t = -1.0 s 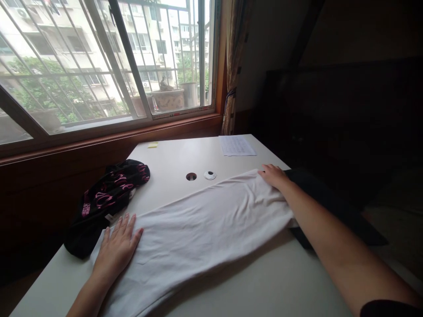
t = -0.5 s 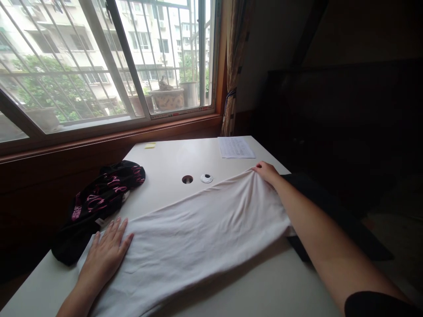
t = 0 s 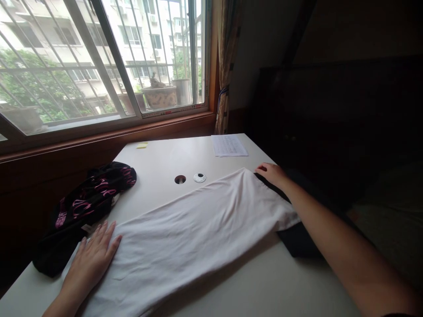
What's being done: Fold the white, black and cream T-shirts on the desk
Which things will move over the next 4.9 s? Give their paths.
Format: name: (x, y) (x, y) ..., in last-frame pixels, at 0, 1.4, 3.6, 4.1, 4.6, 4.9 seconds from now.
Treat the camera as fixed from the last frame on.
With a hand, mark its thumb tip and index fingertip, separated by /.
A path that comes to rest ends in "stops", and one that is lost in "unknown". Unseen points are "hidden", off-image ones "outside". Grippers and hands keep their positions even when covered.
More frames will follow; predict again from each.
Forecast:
white T-shirt: (185, 233) (177, 239) (182, 236) (184, 237) (184, 233) (185, 234)
left hand: (116, 239)/(113, 223) (188, 278)/(189, 282) unknown
right hand: (257, 170)/(258, 171) (290, 198)/(292, 195) (282, 194)/(277, 190) (260, 177)/(261, 173) unknown

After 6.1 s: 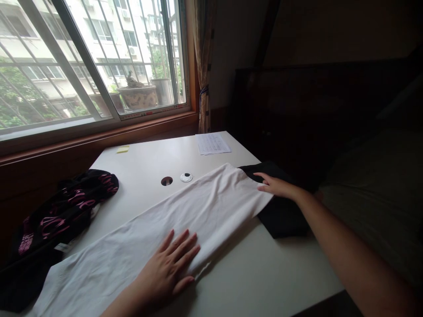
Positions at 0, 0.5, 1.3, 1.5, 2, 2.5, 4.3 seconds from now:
white T-shirt: (169, 233) (169, 235) (170, 235) (172, 235) (173, 242) (172, 243) (164, 245)
left hand: (192, 282)/(202, 250) (151, 249)/(156, 227) (121, 242)/(121, 224) (117, 242)/(116, 225) (95, 253)/(98, 235) outside/(29, 304) outside/(43, 300)
right hand: (257, 189)/(253, 176) (257, 183)/(252, 176) (219, 171)/(219, 164) (221, 169)/(220, 163) (222, 170)/(221, 164) (204, 186)/(197, 179) outside/(144, 307)

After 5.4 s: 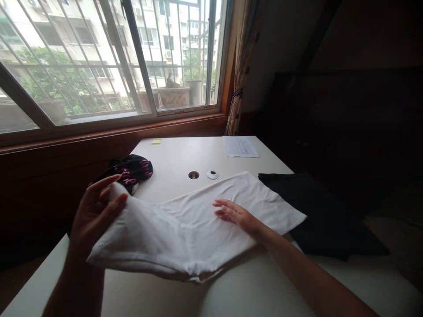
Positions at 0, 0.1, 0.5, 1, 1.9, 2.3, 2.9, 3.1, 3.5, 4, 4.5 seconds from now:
white T-shirt: (195, 227) (203, 226) (229, 218) (224, 217) (192, 219) (191, 221) (195, 219) (199, 219) (201, 220) (205, 221) (205, 220)
right hand: (224, 207)/(216, 201) (227, 202)/(218, 201) (249, 188)/(232, 192) (244, 203)/(244, 189) (211, 223)/(204, 215) (209, 202)/(207, 194) (210, 188)/(208, 183) (221, 190)/(220, 185) (232, 200)/(230, 196) (240, 195)/(240, 191) (241, 209)/(239, 197)

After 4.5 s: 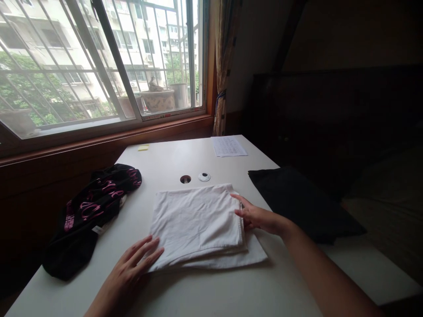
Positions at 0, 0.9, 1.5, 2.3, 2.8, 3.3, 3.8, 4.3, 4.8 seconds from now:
white T-shirt: (200, 225) (202, 226) (201, 228) (200, 227) (200, 227) (193, 241) stops
left hand: (148, 264)/(164, 250) (157, 260)/(168, 250) (182, 206)/(180, 194) (157, 208)/(157, 195) (158, 209)/(153, 193) (145, 230)/(150, 210) (158, 209)/(156, 211) (154, 208)/(151, 211) (158, 215)/(158, 215)
right hand: (235, 210)/(232, 197) (235, 209)/(230, 209) (206, 202)/(205, 189) (239, 188)/(237, 186) (237, 194)/(239, 188) (227, 201)/(225, 189) (228, 198)/(226, 188) (226, 196)/(230, 181) (228, 204)/(222, 186)

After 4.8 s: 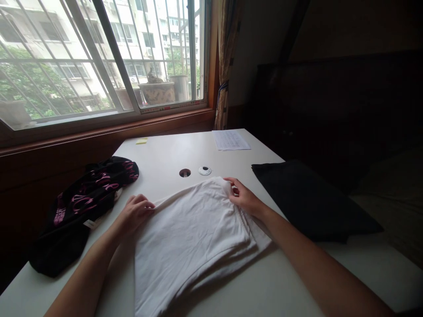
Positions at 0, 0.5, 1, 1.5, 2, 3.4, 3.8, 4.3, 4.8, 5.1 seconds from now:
left hand: (154, 209)/(154, 210) (149, 205)/(148, 196) (146, 201)/(144, 195) (149, 206)/(150, 200) (145, 203)/(145, 202) (165, 215)/(168, 198) (165, 215)/(168, 198) unknown
right hand: (230, 198)/(224, 180) (228, 193)/(225, 179) (227, 190)/(229, 178) (218, 180)/(221, 170) (216, 176)/(217, 166) (230, 255)/(231, 252) (231, 236)/(229, 238) (225, 219)/(218, 200) (232, 213)/(225, 197) (239, 207)/(233, 195)

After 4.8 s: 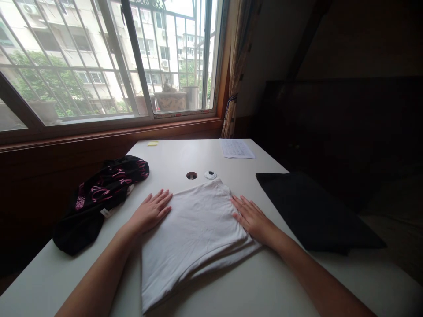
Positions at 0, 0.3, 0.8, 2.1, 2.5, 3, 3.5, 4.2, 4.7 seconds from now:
left hand: (170, 209)/(173, 195) (158, 201)/(160, 192) (155, 198)/(158, 192) stops
right hand: (235, 216)/(229, 201) (241, 212)/(236, 200) (246, 202)/(239, 198) (167, 260)/(162, 230) outside/(144, 272) (178, 260)/(170, 232) (170, 213)/(172, 198) (213, 196)/(214, 184) (216, 196)/(218, 183)

